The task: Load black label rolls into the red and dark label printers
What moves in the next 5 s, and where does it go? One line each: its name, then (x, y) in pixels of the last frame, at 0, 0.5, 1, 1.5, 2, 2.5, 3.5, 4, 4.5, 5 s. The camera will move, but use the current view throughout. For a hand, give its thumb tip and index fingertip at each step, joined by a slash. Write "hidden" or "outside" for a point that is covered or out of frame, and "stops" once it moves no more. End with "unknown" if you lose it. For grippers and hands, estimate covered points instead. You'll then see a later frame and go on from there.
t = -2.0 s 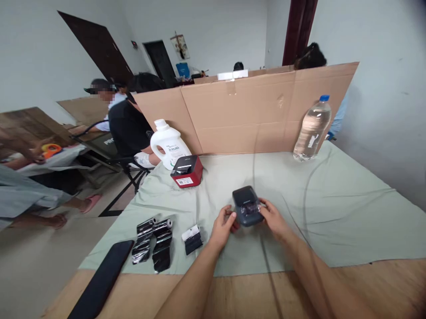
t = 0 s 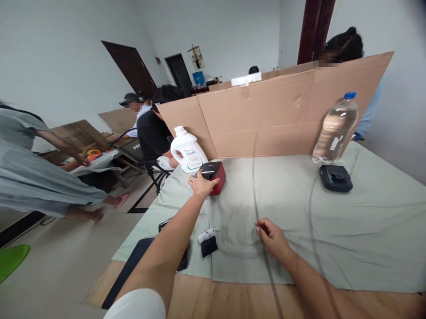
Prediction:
red label printer: (212, 177) (268, 228) (267, 230) stops
black label roll: (184, 259) (184, 259) (184, 259) (184, 259) (184, 259) (184, 259) (184, 259) (184, 259) (184, 240) (209, 262)
black label roll: hidden hidden hidden hidden hidden (265, 235) (265, 235) (206, 237) (211, 230) (211, 230)
left hand: (219, 179)/(201, 171) (286, 260)/(254, 226) (267, 258)/(246, 234) (244, 239)/(251, 213) (245, 238)/(243, 205) (244, 239)/(246, 208) (267, 229)/(266, 217) (203, 227)/(204, 219) (177, 232)/(184, 215) (188, 250)/(197, 231)

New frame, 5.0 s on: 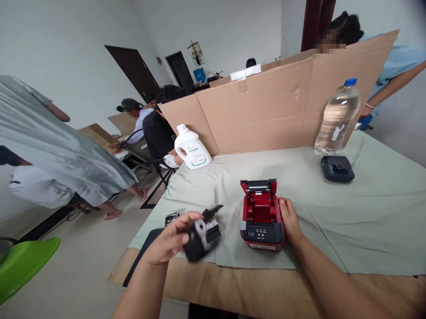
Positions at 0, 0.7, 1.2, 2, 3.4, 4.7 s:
black label roll: (200, 237) (267, 223) (263, 223) (262, 221) hidden hidden
left hand: (190, 235)/(199, 220) (260, 217)/(271, 207) (262, 219)/(268, 206) (248, 195)/(249, 191) (236, 221)/(246, 214) (240, 202)/(247, 197)
right hand: (281, 200)/(276, 201) (281, 200)/(276, 201) (280, 199)/(276, 201) (280, 199)/(275, 201) (273, 208)/(274, 192) (287, 202)/(276, 191)

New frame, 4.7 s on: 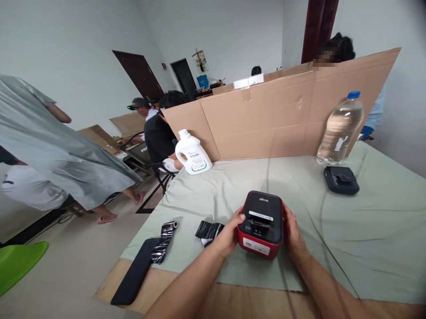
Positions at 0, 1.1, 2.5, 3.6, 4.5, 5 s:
dark label printer: (341, 180) (341, 180) (338, 176) (261, 244) (264, 242) (265, 251)
red label printer: (261, 225) (206, 177) (202, 179) stops
left hand: (242, 214)/(249, 207) (196, 170)/(194, 170) (258, 238)/(260, 224) (259, 240)/(251, 214) (252, 233)/(253, 216) (252, 232)/(258, 220)
right hand: (292, 215)/(280, 203) (270, 219)/(266, 215) (324, 183)/(342, 173) (263, 241)/(277, 215) (263, 242)/(278, 213) (278, 227)/(276, 224)

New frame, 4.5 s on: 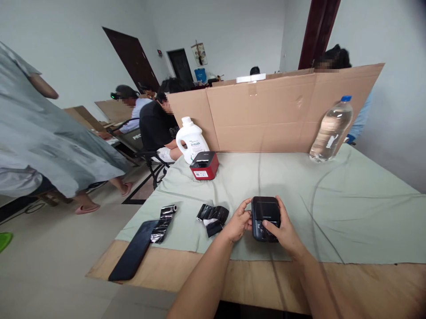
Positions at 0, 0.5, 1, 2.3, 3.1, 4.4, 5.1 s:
dark label printer: (266, 218) (267, 226) (264, 222) (261, 230) stops
black label roll: (213, 214) (213, 214) (213, 214) (213, 214) (213, 214) (265, 231) (263, 236)
black label roll: hidden (266, 225) (266, 225) (259, 229) (198, 237) (182, 240) (182, 240)
left hand: (254, 212)/(254, 200) (255, 211)/(259, 203) (255, 208)/(257, 203) (252, 205)/(253, 215) (198, 223)/(198, 222) (262, 223)/(262, 215) (250, 204)/(250, 203)
right hand: (264, 219)/(277, 197) (279, 206)/(276, 205) (278, 207)/(276, 206) (260, 223)/(263, 218) (266, 211)/(266, 211) (275, 208)/(266, 210) (275, 207)/(268, 211)

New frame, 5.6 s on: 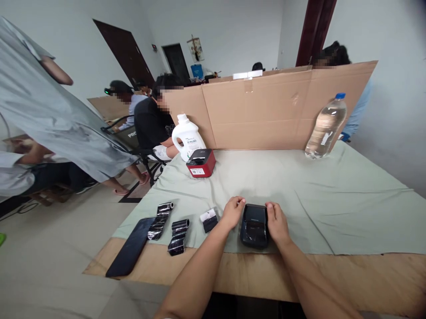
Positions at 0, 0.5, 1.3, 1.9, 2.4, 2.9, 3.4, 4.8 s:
dark label printer: (254, 226) (256, 226) (253, 214) (255, 203) (317, 168) (323, 170) stops
red label printer: (201, 163) (201, 163) (201, 163) (201, 163) (201, 163) (201, 163) (203, 162) (262, 212)
left hand: (246, 198)/(247, 203) (256, 206)/(257, 201) (253, 203)/(249, 193) unknown
right hand: (269, 204)/(264, 205) (269, 211)/(261, 204) (262, 207)/(259, 205) (269, 206)/(263, 205) (326, 167)/(321, 169) (323, 188)/(324, 191) (318, 199)/(317, 199) (284, 194)/(276, 187)

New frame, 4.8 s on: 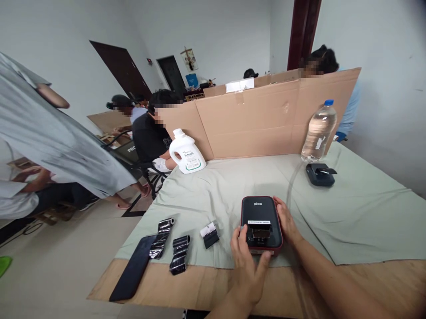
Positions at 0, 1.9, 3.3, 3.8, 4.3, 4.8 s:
black label roll: (162, 237) (162, 237) (162, 237) (172, 232) (186, 225) (261, 227)
black label roll: hidden (268, 236) (193, 247) stops
left hand: (263, 251)/(244, 227) (261, 217)/(264, 211) (208, 231)/(211, 222) (179, 218)/(184, 210) (187, 215)/(191, 209) (267, 228)/(269, 216)

